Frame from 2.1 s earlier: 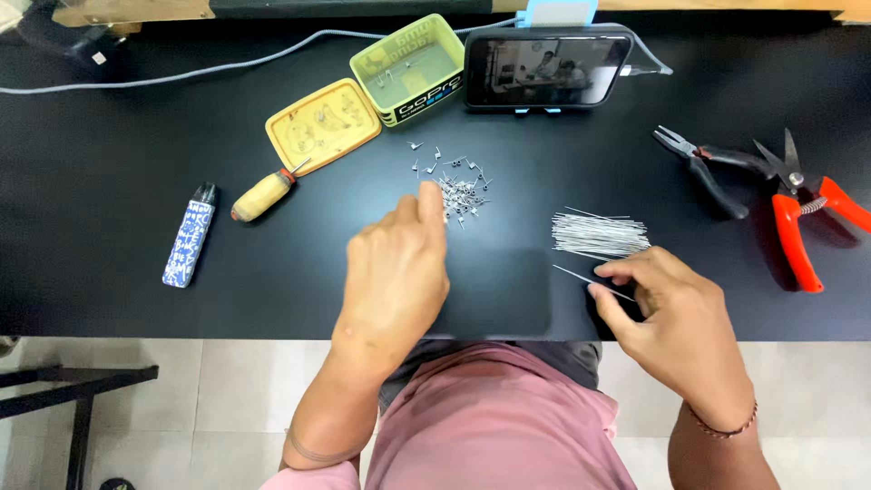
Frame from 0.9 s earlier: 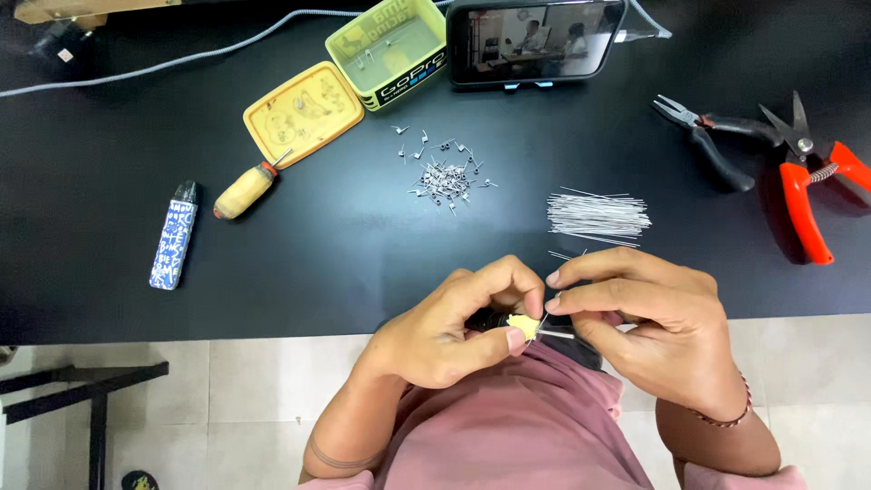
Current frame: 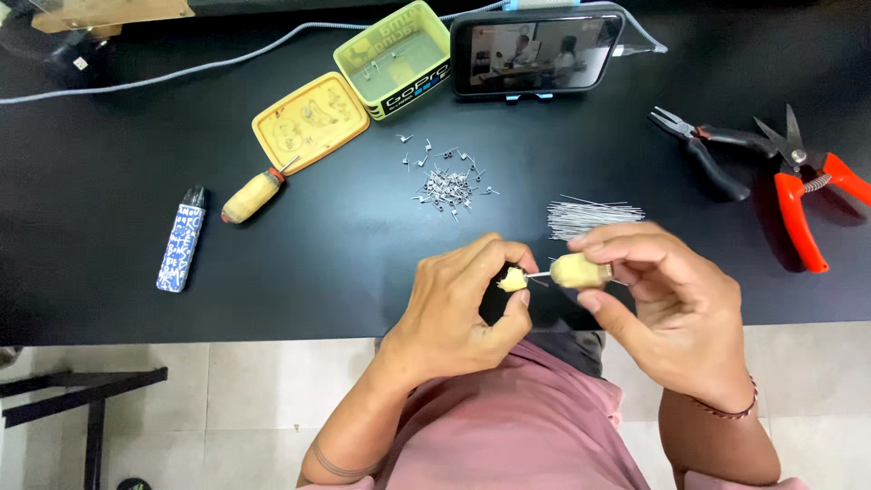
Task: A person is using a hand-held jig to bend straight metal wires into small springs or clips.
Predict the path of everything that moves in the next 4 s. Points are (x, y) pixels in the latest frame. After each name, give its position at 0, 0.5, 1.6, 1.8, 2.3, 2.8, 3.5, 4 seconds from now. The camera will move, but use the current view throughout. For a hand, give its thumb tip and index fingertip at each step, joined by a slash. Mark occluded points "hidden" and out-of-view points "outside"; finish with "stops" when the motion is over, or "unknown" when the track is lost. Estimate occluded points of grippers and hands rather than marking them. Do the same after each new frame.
black-handled jig with yellow tip and metal pin: (508, 280) (519, 282) (523, 277) (527, 278) (524, 274) (521, 271) (519, 272) (513, 270)
rounded wooden winding tool: (580, 271) (564, 275) (565, 274) (562, 270) (561, 263) stops
thin metal wire: (539, 282) (541, 323) (539, 258) (538, 263) (536, 276) (539, 261) (532, 270) (532, 269)
left hand: (518, 294)/(526, 273) (529, 298)/(532, 271) (529, 285)/(521, 268) (525, 286)/(551, 253) (521, 279)/(545, 253) (537, 288)/(535, 200) (520, 278)/(542, 250) (519, 282)/(517, 253)
right hand: (581, 295)/(592, 262) (567, 288)/(573, 261) (581, 258)/(585, 282) (581, 247)/(553, 241) (566, 260)/(566, 246) (573, 251)/(583, 278) (562, 283)/(573, 260) (560, 269)/(561, 250)

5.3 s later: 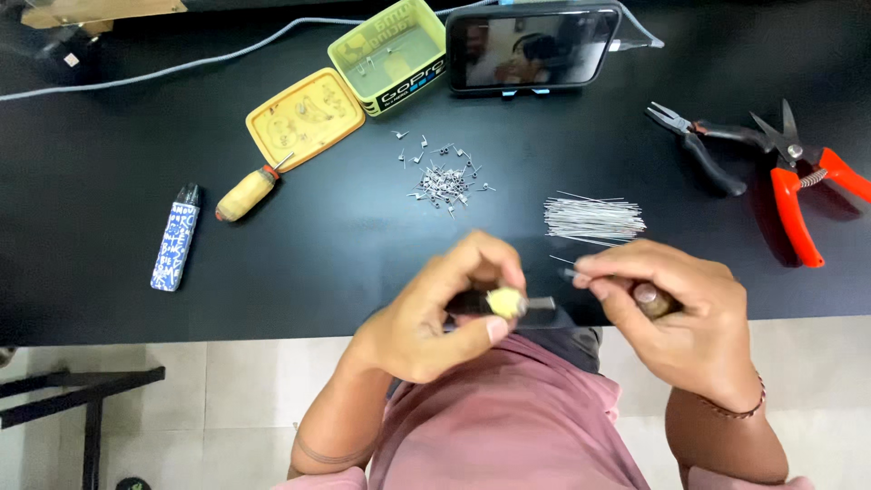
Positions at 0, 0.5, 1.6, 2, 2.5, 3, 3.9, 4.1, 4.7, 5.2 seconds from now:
black-handled jig with yellow tip and metal pin: (495, 302) (515, 327) (501, 282) (509, 275) (518, 280) (518, 275) (529, 276) (517, 270) (515, 264) (506, 256)
rounded wooden winding tool: (649, 298) (631, 315) (596, 257) (580, 267) (565, 275) (558, 274) (562, 268) (553, 263) (557, 256) (592, 244)
thin metal wire: hidden (547, 316) (540, 284) (538, 273) (539, 314) (533, 250) (535, 246) (528, 268) (533, 267) (529, 250)
left hand: (506, 321)/(515, 289) (522, 338)/(530, 321) (514, 292)/(521, 275) (520, 293)/(528, 267) (527, 296)/(528, 268) (522, 288)/(554, 258) (526, 279)/(558, 254) (515, 274)/(535, 251) (521, 273)/(529, 241) (523, 280)/(508, 243)
right hand: (594, 277)/(583, 271) (577, 285)/(558, 304) (596, 291)/(568, 288) (588, 288)/(594, 255) (570, 281)/(578, 264) (561, 298)/(569, 269) (583, 231)/(584, 292) (556, 285)/(562, 260) (564, 264)/(566, 246) (601, 252)/(590, 232)

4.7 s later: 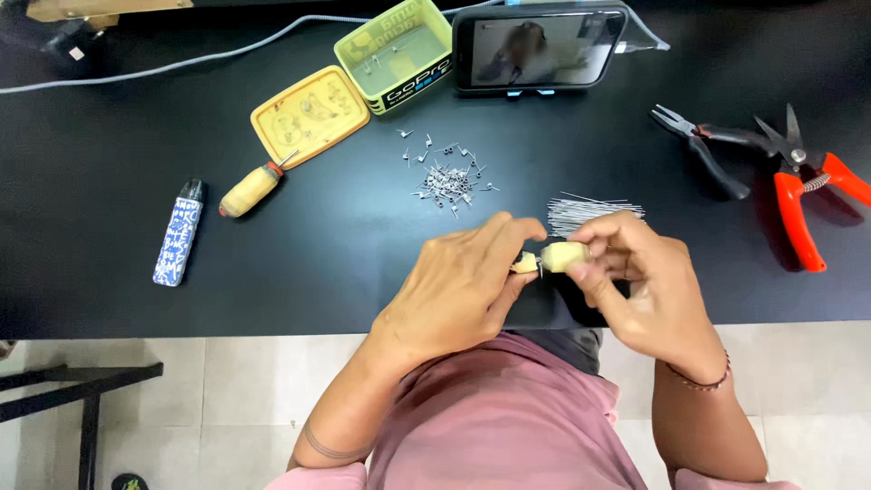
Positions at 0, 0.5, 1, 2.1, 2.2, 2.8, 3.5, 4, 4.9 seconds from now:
black-handled jig with yellow tip and metal pin: (523, 263) (514, 255) (418, 200) (519, 336) (520, 338) (521, 334) (509, 281) (521, 281) (526, 280)
rounded wooden winding tool: (565, 256) (601, 244) (631, 323) hidden hidden hidden (590, 267) (566, 276) (570, 277)
thin metal wire: (540, 267) (538, 249) hidden hidden hidden hidden hidden hidden hidden
thin metal wire: hidden (564, 260) (560, 291) (549, 333) (550, 334) (547, 332) (548, 292) (547, 286) (545, 277)
left hand: (529, 272)/(537, 240) (531, 279)/(516, 242) (458, 220)/(411, 190) (531, 343)/(535, 330) (532, 343)/(536, 332) (529, 338)/(535, 325) (511, 294)/(527, 276) (534, 296)/(537, 273) (531, 292)/(533, 265)
right hand: (571, 264)/(574, 246) (610, 253)/(599, 232) (564, 339)/(582, 292) (576, 304)/(559, 323) (577, 304)/(559, 322) (579, 299)/(554, 318) (593, 300)/(566, 294) (578, 290)/(582, 272) (574, 281)/(578, 279)

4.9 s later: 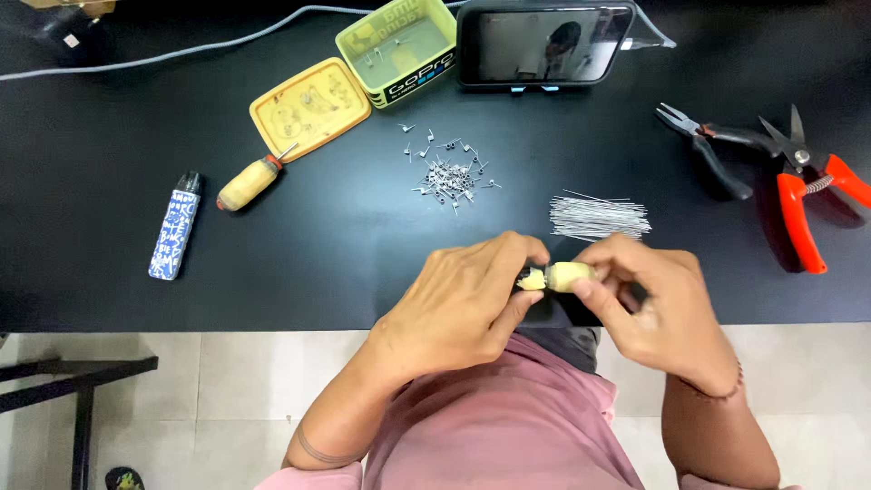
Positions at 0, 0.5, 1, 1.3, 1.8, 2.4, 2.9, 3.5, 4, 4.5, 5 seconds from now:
black-handled jig with yellow tip and metal pin: (528, 279) (529, 278) (524, 274) (524, 273) (519, 270) (445, 206) (460, 237) (470, 251) (489, 286) (518, 337) (521, 316)
rounded wooden winding tool: (572, 276) (570, 275) (564, 269) (563, 265) (563, 264) hidden hidden hidden (665, 290) hidden hidden
thin metal wire: (547, 276) (545, 260) (540, 267) (537, 277) (537, 268) (467, 193) hidden hidden hidden hidden hidden
thin metal wire: hidden hidden hidden hidden hidden hidden (568, 269) (576, 274) (572, 280) (546, 335) (548, 309)
left hand: (533, 292)/(535, 265) (531, 287)/(526, 272) (528, 280)/(521, 263) (520, 279)/(538, 256) (524, 279)/(520, 259) (448, 221)/(440, 197) (474, 248)/(458, 219) (489, 264)/(469, 238) (509, 301)/(497, 266) (527, 346)/(532, 331) (526, 330)/(547, 303)
right hand: (576, 281)/(579, 279) (576, 265)/(582, 280) (580, 252)/(586, 278) (565, 290)/(582, 256) (561, 268)/(559, 260) (598, 273)/(600, 245) (597, 279)/(596, 279) (589, 282)/(592, 268) (615, 267)/(620, 271) (579, 302)/(557, 325) (582, 298)/(557, 309)

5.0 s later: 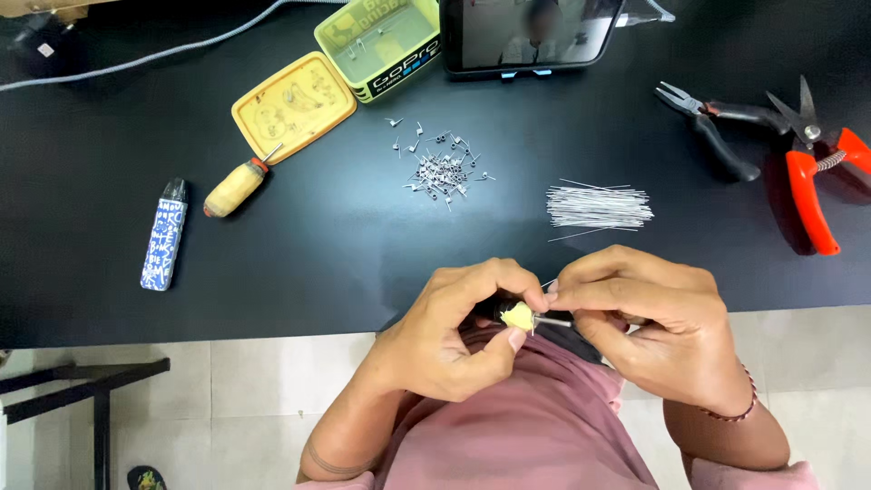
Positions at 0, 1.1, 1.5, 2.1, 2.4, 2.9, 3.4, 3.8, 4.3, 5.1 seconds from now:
black-handled jig with yellow tip and metal pin: (512, 316) (505, 279) (513, 284) (516, 283) (528, 294) (529, 283) (524, 276) (520, 273) (516, 270) (426, 229)
rounded wooden winding tool: hidden (569, 268) (562, 276) (561, 273) (561, 292) (560, 270) (555, 264) (558, 264) (559, 261) hidden
thin metal wire: (540, 308) (537, 285) (535, 327) (540, 308) (542, 327) (535, 280) (530, 281) (531, 273) (533, 263) (458, 196)
thin metal wire: hidden hidden hidden hidden hidden hidden (544, 286) (544, 286) (544, 286) (543, 332)
left hand: (518, 330)/(538, 302) (519, 296)/(526, 270) (522, 301)/(521, 265) (521, 291)/(509, 274) (532, 305)/(548, 275) (516, 286)/(553, 252) (512, 281)/(543, 246) (512, 278)/(554, 244) (511, 275)/(526, 252) (445, 240)/(429, 195)
right hand: (577, 294)/(550, 307) (578, 289)/(581, 258) (565, 286)/(573, 261) (562, 273)/(571, 271) (574, 263)/(589, 293) (580, 257)/(548, 245) (559, 262)/(553, 237) (578, 238)/(550, 237) (569, 241)/(573, 270) (563, 336)/(564, 327)

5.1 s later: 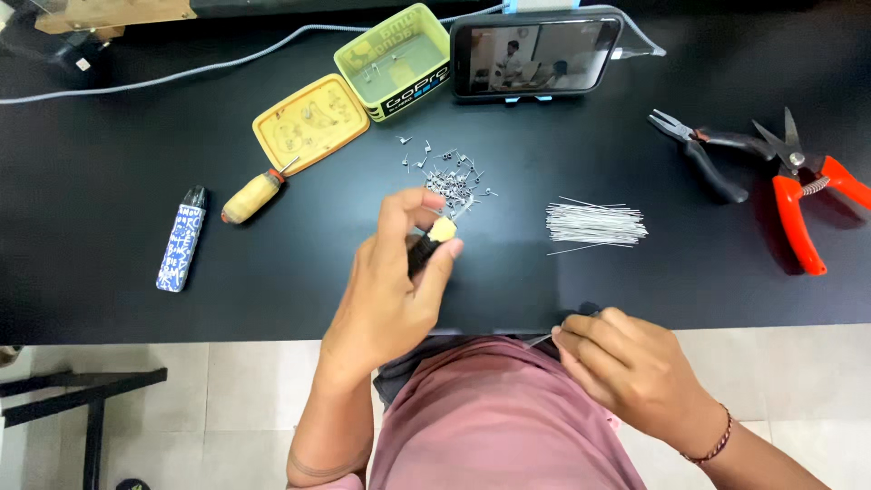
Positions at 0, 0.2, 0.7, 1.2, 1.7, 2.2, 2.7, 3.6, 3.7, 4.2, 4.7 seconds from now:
black-handled jig with yellow tip and metal pin: (434, 237) (469, 290) (512, 332) (511, 304) (507, 287) (520, 287) (528, 285) (532, 283) (524, 280) (521, 276) (508, 272)
rounded wooden winding tool: hidden hidden hidden hidden (584, 275) (564, 281) (564, 279) (563, 274) (560, 272) (558, 269) (562, 264)
thin metal wire: (542, 339) (568, 311) (540, 332) (542, 303) (541, 290) (551, 322) (543, 302) (536, 292) (536, 291) (532, 277) (529, 268)
left hand: (451, 247)/(438, 205) (488, 306)/(484, 265) (523, 341)/(527, 326) (517, 318)/(537, 295) (517, 299)/(524, 281) (529, 299)/(533, 282) (530, 296)/(544, 269) (521, 288)/(554, 258) (521, 287)/(543, 261) (518, 280)/(539, 257) (511, 285)/(500, 268)
right hand: (561, 344)/(562, 335) (586, 308)/(583, 315) (571, 300)/(553, 316) (558, 308)/(552, 311) (582, 299)/(604, 272) (564, 298)/(570, 266) (571, 299)/(579, 278) (579, 260)/(559, 246) (565, 292)/(580, 267) (563, 287)/(569, 260) (560, 279)/(560, 251)

